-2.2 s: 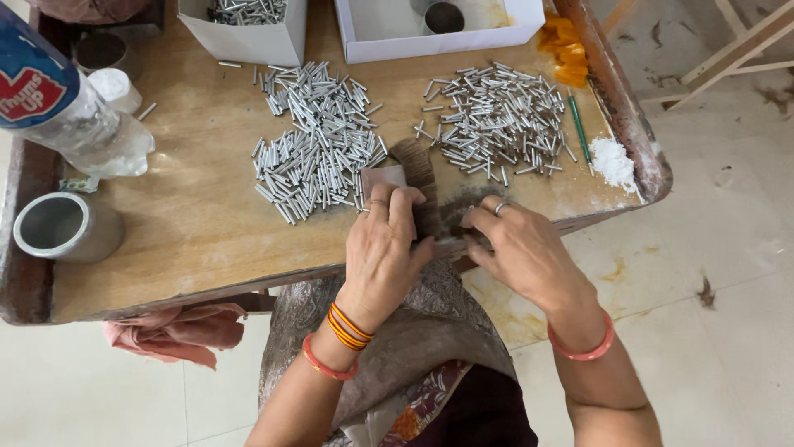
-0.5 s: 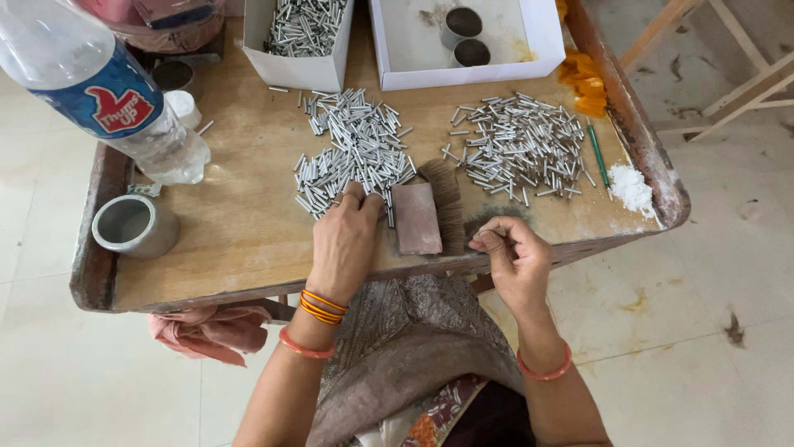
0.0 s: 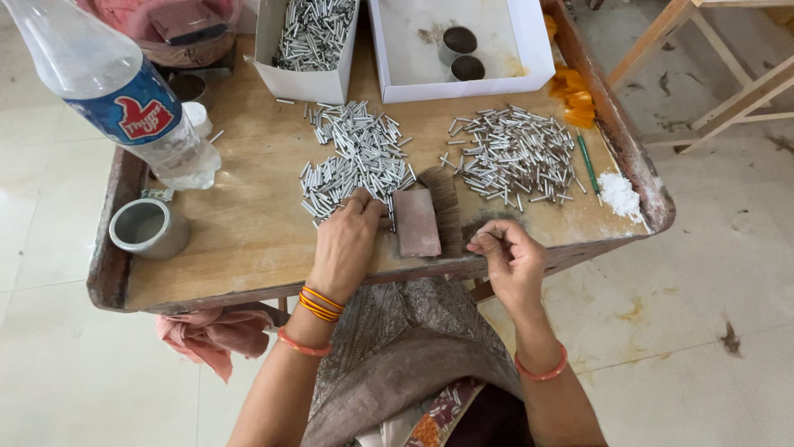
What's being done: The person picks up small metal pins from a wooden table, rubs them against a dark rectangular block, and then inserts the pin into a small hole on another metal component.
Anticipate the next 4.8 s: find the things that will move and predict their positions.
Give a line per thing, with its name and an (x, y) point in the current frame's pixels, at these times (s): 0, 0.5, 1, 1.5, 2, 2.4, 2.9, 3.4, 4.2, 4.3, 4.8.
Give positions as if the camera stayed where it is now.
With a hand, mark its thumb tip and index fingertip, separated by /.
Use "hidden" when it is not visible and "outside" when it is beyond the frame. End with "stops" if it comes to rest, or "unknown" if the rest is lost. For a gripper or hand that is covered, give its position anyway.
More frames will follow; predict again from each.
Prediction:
small silver metal tube: hidden hidden (430, 253) (448, 277) (442, 274) (436, 275) (435, 278) hidden hidden hidden hidden
small tuft of brown bristles: (474, 247) (472, 246) (475, 272) (458, 275) (451, 274) hidden hidden hidden hidden hidden hidden
left hand: (382, 222)/(379, 216) (375, 213)/(371, 208) (425, 263)/(422, 254) (441, 282)/(404, 248) (430, 277)/(391, 261) (421, 277)/(382, 258) (423, 278)/(382, 252) (417, 271)/(386, 247) (441, 240)/(424, 202) (429, 223)/(428, 204) (447, 224)/(444, 211)
right hand: (479, 228)/(479, 225) (477, 227)/(478, 225) (483, 269)/(483, 264) (465, 276)/(464, 272) (455, 271)/(459, 263) (440, 283)/(439, 269) (439, 290)/(438, 276) (427, 288)/(427, 258) (491, 212)/(496, 168) (462, 220)/(460, 199) (454, 229)/(454, 216)

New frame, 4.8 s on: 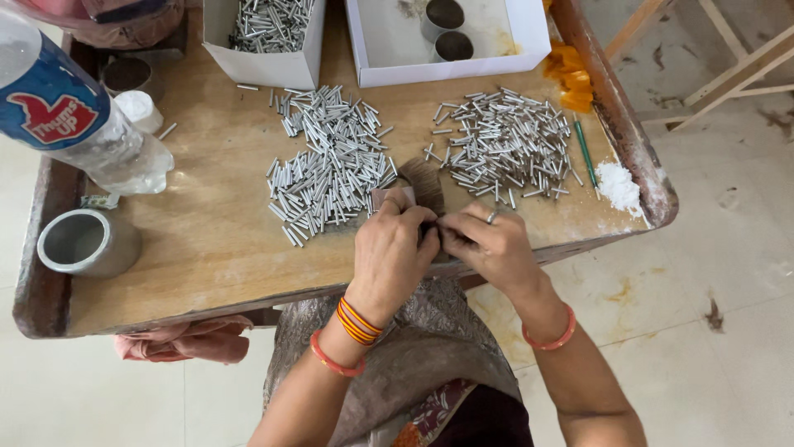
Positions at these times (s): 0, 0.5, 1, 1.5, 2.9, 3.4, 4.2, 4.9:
small silver metal tube: hidden hidden hidden hidden (443, 270) (441, 267) (426, 273) (420, 273)
small tuft of brown bristles: (435, 225) (467, 246) (464, 277) (437, 276) (452, 268) (452, 265) hidden hidden
left hand: (434, 231)/(430, 216) (433, 266)/(425, 212) (459, 303)/(442, 248) (430, 273)/(412, 238) (435, 276)/(407, 238) (428, 268)/(384, 246) (413, 276)/(369, 247) (411, 275)/(369, 242)
right hand: (442, 236)/(442, 222) (482, 254)/(482, 240) (470, 287)/(474, 275) (440, 288)/(445, 276) (462, 268)/(460, 261) (452, 262)/(456, 256) (441, 296)/(439, 247) (433, 323)/(480, 238)

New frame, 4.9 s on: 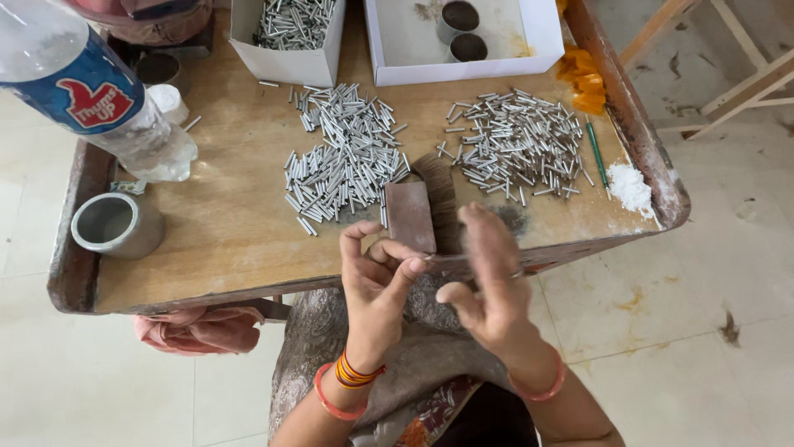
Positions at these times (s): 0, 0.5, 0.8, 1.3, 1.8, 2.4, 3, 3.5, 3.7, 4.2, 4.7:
small silver metal tube: (428, 258) (472, 196) hidden hidden hidden hidden hidden hidden hidden hidden hidden
small silver metal tube: hidden hidden hidden hidden hidden hidden hidden hidden hidden (423, 253) (447, 269)
small tuft of brown bristles: hidden hidden hidden hidden (453, 219) (469, 253) (447, 274) (473, 229) (474, 230) (472, 260) (457, 268)
left hand: (419, 260)/(380, 227) (445, 261)/(406, 217) (441, 243)/(420, 188) (442, 226)/(441, 196) (443, 221)/(439, 211) (433, 275)/(424, 255) (441, 276)/(423, 241) (357, 207)/(360, 194) (368, 204)/(367, 201) (413, 259)/(415, 243) (438, 275)/(413, 243)
right hand: (441, 301)/(489, 219) (473, 221)/(470, 203) (489, 207)/(478, 168) (459, 220)/(455, 208) (460, 222)/(462, 211) (480, 260)/(480, 251) (443, 295)/(456, 273) (482, 216)/(483, 214) (481, 219)/(481, 217) (474, 256)/(473, 253) (463, 268)/(461, 265)

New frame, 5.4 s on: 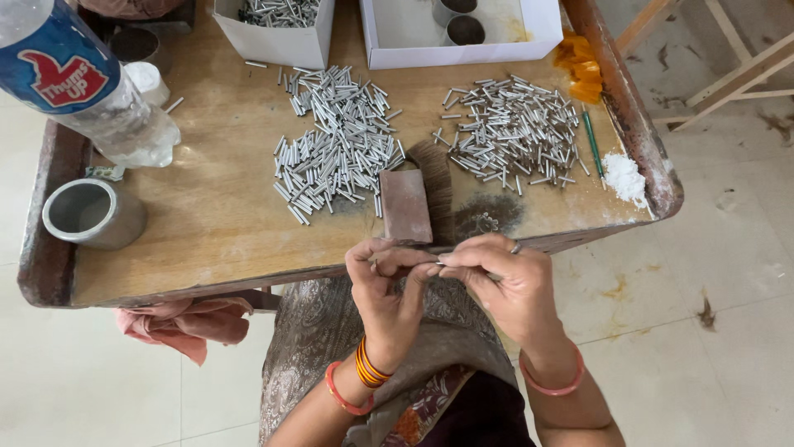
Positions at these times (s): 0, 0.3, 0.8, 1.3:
left hand: (427, 263)/(390, 244) (428, 267)/(382, 238) (426, 267)/(380, 236) (439, 249)/(430, 187)
right hand: (449, 268)/(446, 257) (446, 272)/(445, 260) (442, 273)/(444, 262) (501, 207)/(498, 162)

